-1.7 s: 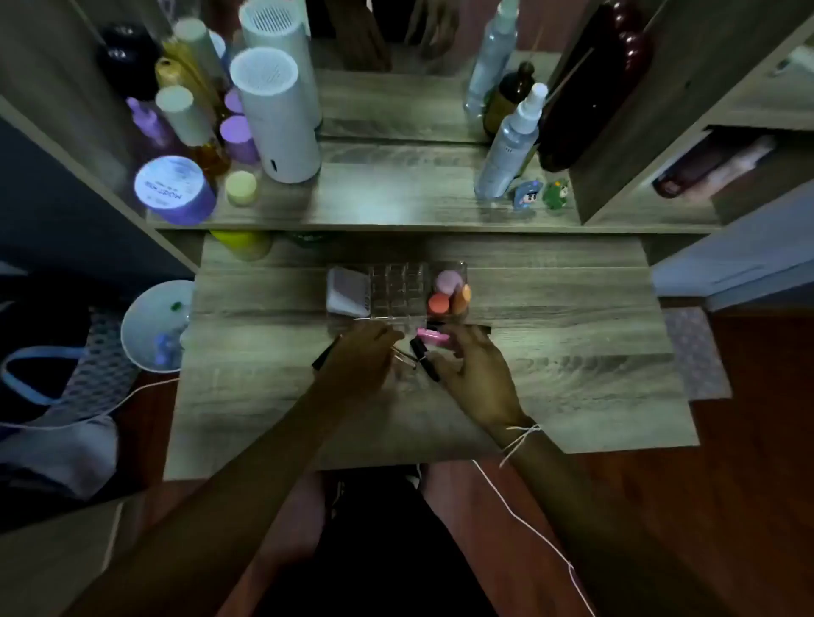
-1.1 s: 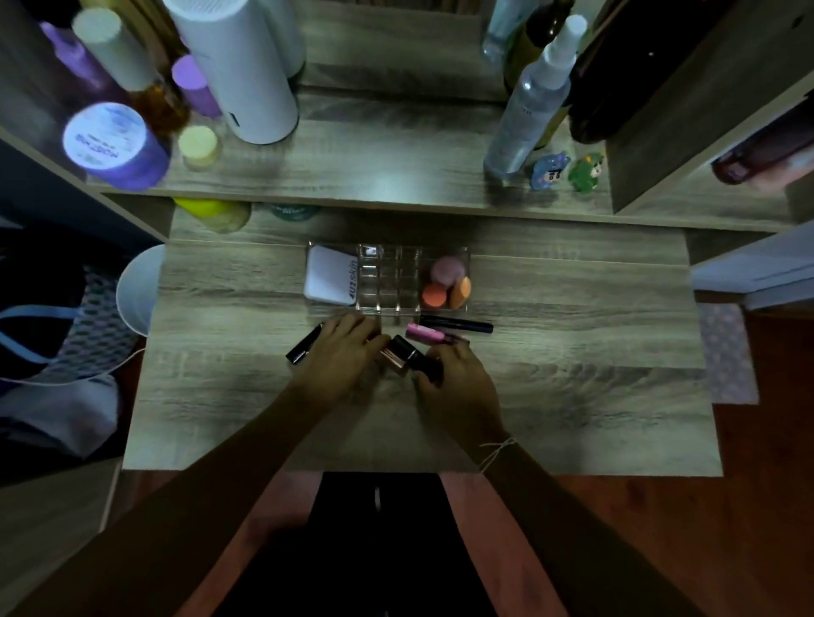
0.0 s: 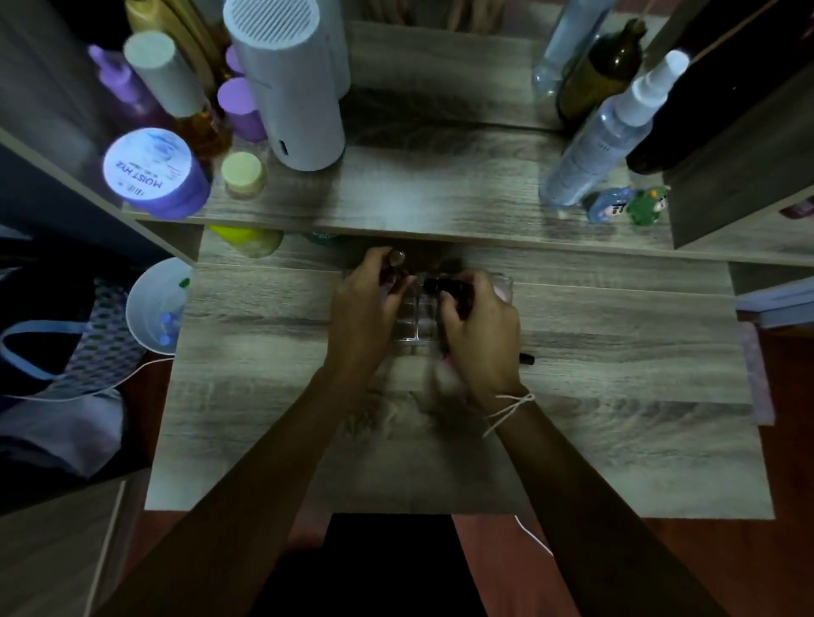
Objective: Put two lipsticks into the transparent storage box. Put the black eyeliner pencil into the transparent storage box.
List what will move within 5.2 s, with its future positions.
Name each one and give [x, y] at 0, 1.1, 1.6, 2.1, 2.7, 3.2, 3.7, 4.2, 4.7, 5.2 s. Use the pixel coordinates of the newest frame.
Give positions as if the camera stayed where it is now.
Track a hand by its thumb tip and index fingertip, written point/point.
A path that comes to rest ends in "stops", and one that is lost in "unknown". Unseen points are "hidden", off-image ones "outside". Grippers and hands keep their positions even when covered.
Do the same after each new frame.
slim gold lipstick: [396, 266] [411, 278] stops
black lipstick: [445, 288] [431, 281] stops
black lipstick with silver end: hidden hidden [342, 378] [350, 370] [384, 339] [403, 295] stops
pink lipstick: hidden hidden [472, 371] [451, 370] [476, 353] [459, 299] [447, 302] [439, 305] [432, 299] [432, 299]
black eyeliner pencil: [525, 359] [525, 359] [525, 359] [525, 359] [525, 359] [525, 359] [525, 359] [525, 359] [525, 359] [492, 359]
left hand: [410, 282]/[398, 252] [401, 289]/[392, 258] [355, 363]/[345, 352] [354, 383]/[345, 358] [398, 355]/[390, 332] [400, 311]/[403, 284] [395, 313]/[395, 287] [399, 316]/[395, 292] [400, 333]/[392, 318] [430, 443]/[423, 399]
right hand: [446, 294]/[455, 276] [439, 291]/[446, 271] [492, 388]/[499, 378] [453, 396]/[466, 381] [447, 369]/[463, 363] [435, 308]/[444, 296] [434, 312]/[439, 301] [435, 319]/[440, 300] [455, 349]/[464, 338] [497, 370]/[514, 344]

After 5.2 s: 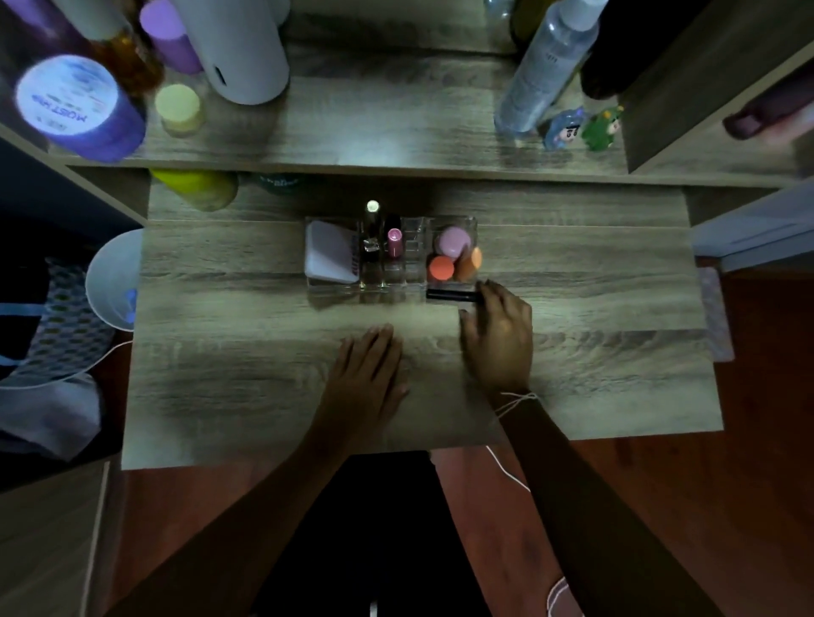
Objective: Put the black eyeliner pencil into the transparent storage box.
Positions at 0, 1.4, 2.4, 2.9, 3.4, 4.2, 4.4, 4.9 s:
black eyeliner pencil: [458, 296] [361, 263] stops
left hand: [404, 385]/[395, 345] [345, 350]/[313, 307] [344, 350]/[316, 310] [343, 348]/[316, 308] [309, 255]/[310, 230] [375, 224]/[377, 194] [371, 227]/[376, 194] [365, 228]/[370, 189]
right hand: [466, 311]/[481, 285] [369, 274]/[380, 278] [367, 279]/[379, 269] [387, 290]/[385, 273] [419, 281]/[418, 261] [394, 254]/[398, 232] [397, 251]/[394, 229] [398, 258]/[393, 234]

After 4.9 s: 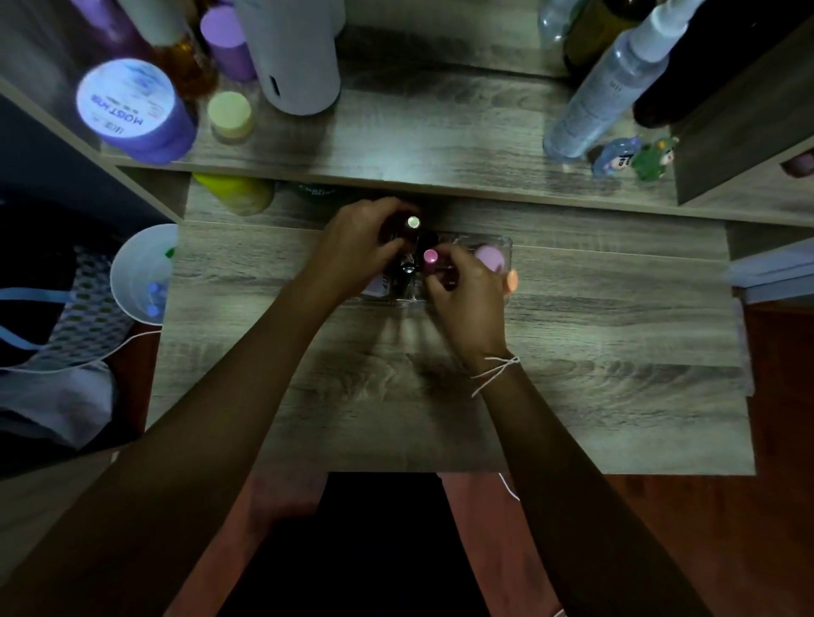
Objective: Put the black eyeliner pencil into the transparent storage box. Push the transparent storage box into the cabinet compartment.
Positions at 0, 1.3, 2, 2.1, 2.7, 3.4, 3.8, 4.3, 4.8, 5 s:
left hand: [402, 243]/[410, 204] [401, 302]/[408, 282] [404, 294]/[395, 274] [405, 294]/[395, 273] [394, 312]/[386, 280] [355, 319]/[344, 265] [355, 321]/[352, 268] [375, 322]/[376, 275] [416, 328]/[419, 278] [433, 331]/[430, 277]
right hand: [432, 275]/[429, 250] [430, 291]/[430, 286] [425, 274]/[431, 255] [425, 276]/[432, 255] [441, 298]/[452, 284] [448, 323]/[506, 274] [454, 318]/[507, 276] [474, 317]/[524, 282] [522, 320]/[563, 292] [538, 322]/[576, 294]

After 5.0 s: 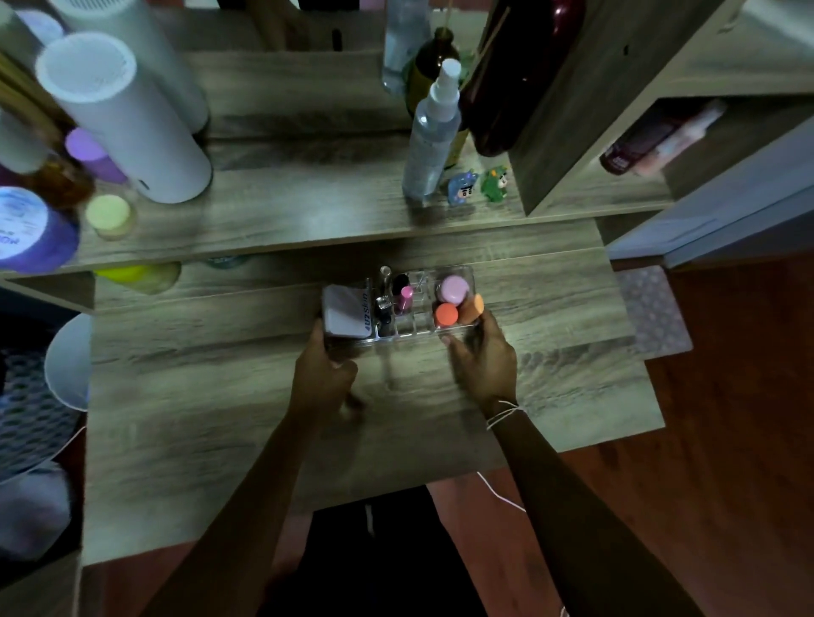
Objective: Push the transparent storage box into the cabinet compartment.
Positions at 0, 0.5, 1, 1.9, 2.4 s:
slim gold lipstick: [385, 279] [425, 273] [475, 265] [526, 256] [527, 254]
black lipstick: [401, 281] [436, 278] [482, 272] [530, 264] [531, 263]
black lipstick with silver end: [383, 302] [421, 297] [469, 290] [518, 284] [518, 283]
pink lipstick: [406, 296] [444, 292] [490, 284] [539, 276] [539, 276]
black eyeliner pencil: [384, 321] [422, 313] [469, 306] [528, 298] [528, 297]
left hand: [350, 364]/[339, 315] [388, 358]/[378, 310] [437, 347]/[432, 306] [497, 342]/[489, 301] [497, 342]/[482, 295]
right hand: [445, 335]/[475, 303] [482, 328]/[511, 298] [526, 321]/[554, 295] [572, 310]/[598, 286] [571, 313]/[600, 287]

